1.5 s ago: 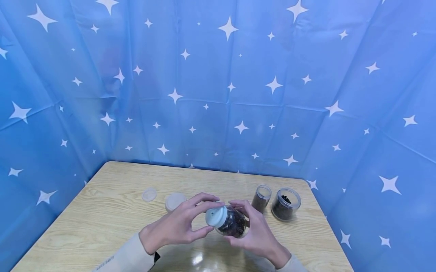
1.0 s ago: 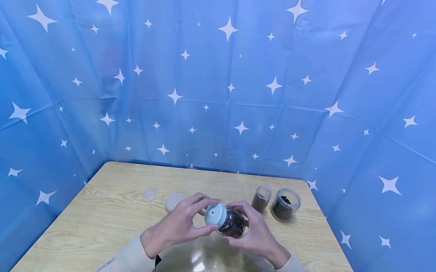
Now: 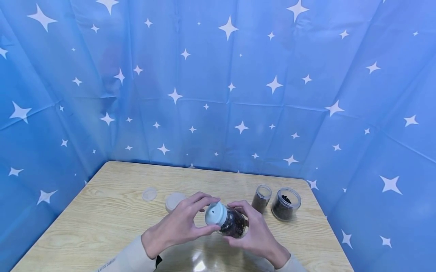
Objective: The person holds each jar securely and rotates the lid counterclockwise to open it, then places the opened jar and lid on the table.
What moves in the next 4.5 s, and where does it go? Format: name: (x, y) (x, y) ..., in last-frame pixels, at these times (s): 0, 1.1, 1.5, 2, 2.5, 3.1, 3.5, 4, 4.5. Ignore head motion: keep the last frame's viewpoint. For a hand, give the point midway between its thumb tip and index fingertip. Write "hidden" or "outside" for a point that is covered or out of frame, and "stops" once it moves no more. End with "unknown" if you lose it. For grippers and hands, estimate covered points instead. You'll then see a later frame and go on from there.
left hand: (225, 215) (222, 223) (223, 222) (223, 218) (224, 216) (225, 216) (225, 217) (220, 225) (219, 224)

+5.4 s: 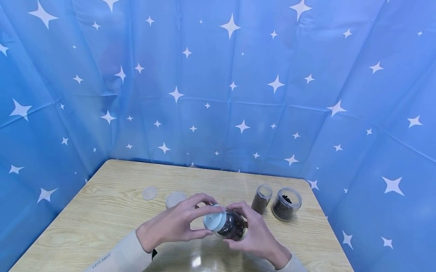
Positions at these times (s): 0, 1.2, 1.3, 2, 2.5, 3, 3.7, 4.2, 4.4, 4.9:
glass jar with dark contents: (231, 225) (231, 225) (231, 225) (235, 220) (238, 218) (240, 217) (243, 216) stops
light blue jar lid: (215, 218) (211, 214) (210, 214) (204, 206) (189, 198) (174, 199) (161, 207) (158, 210) stops
left hand: (222, 223) (222, 217) (222, 216) (214, 207) (198, 197) (183, 198) (171, 207) (167, 210) stops
right hand: (231, 225) (231, 224) (231, 224) (239, 222) (242, 220) (244, 219) (247, 217) stops

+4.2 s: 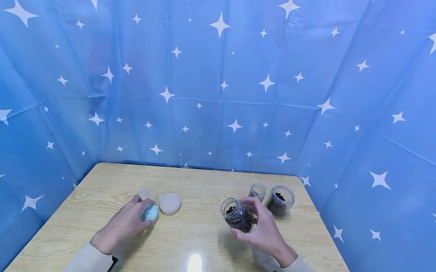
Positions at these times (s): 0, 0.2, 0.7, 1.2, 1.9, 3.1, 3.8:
glass jar with dark contents: (238, 215) (237, 216) (238, 216) (238, 215) (236, 214) (229, 208) (227, 208)
left hand: (160, 213) (159, 214) (159, 214) (159, 215) (165, 209) (191, 208) (202, 209)
right hand: (241, 216) (241, 216) (241, 216) (241, 216) (240, 215) (232, 210) (231, 209)

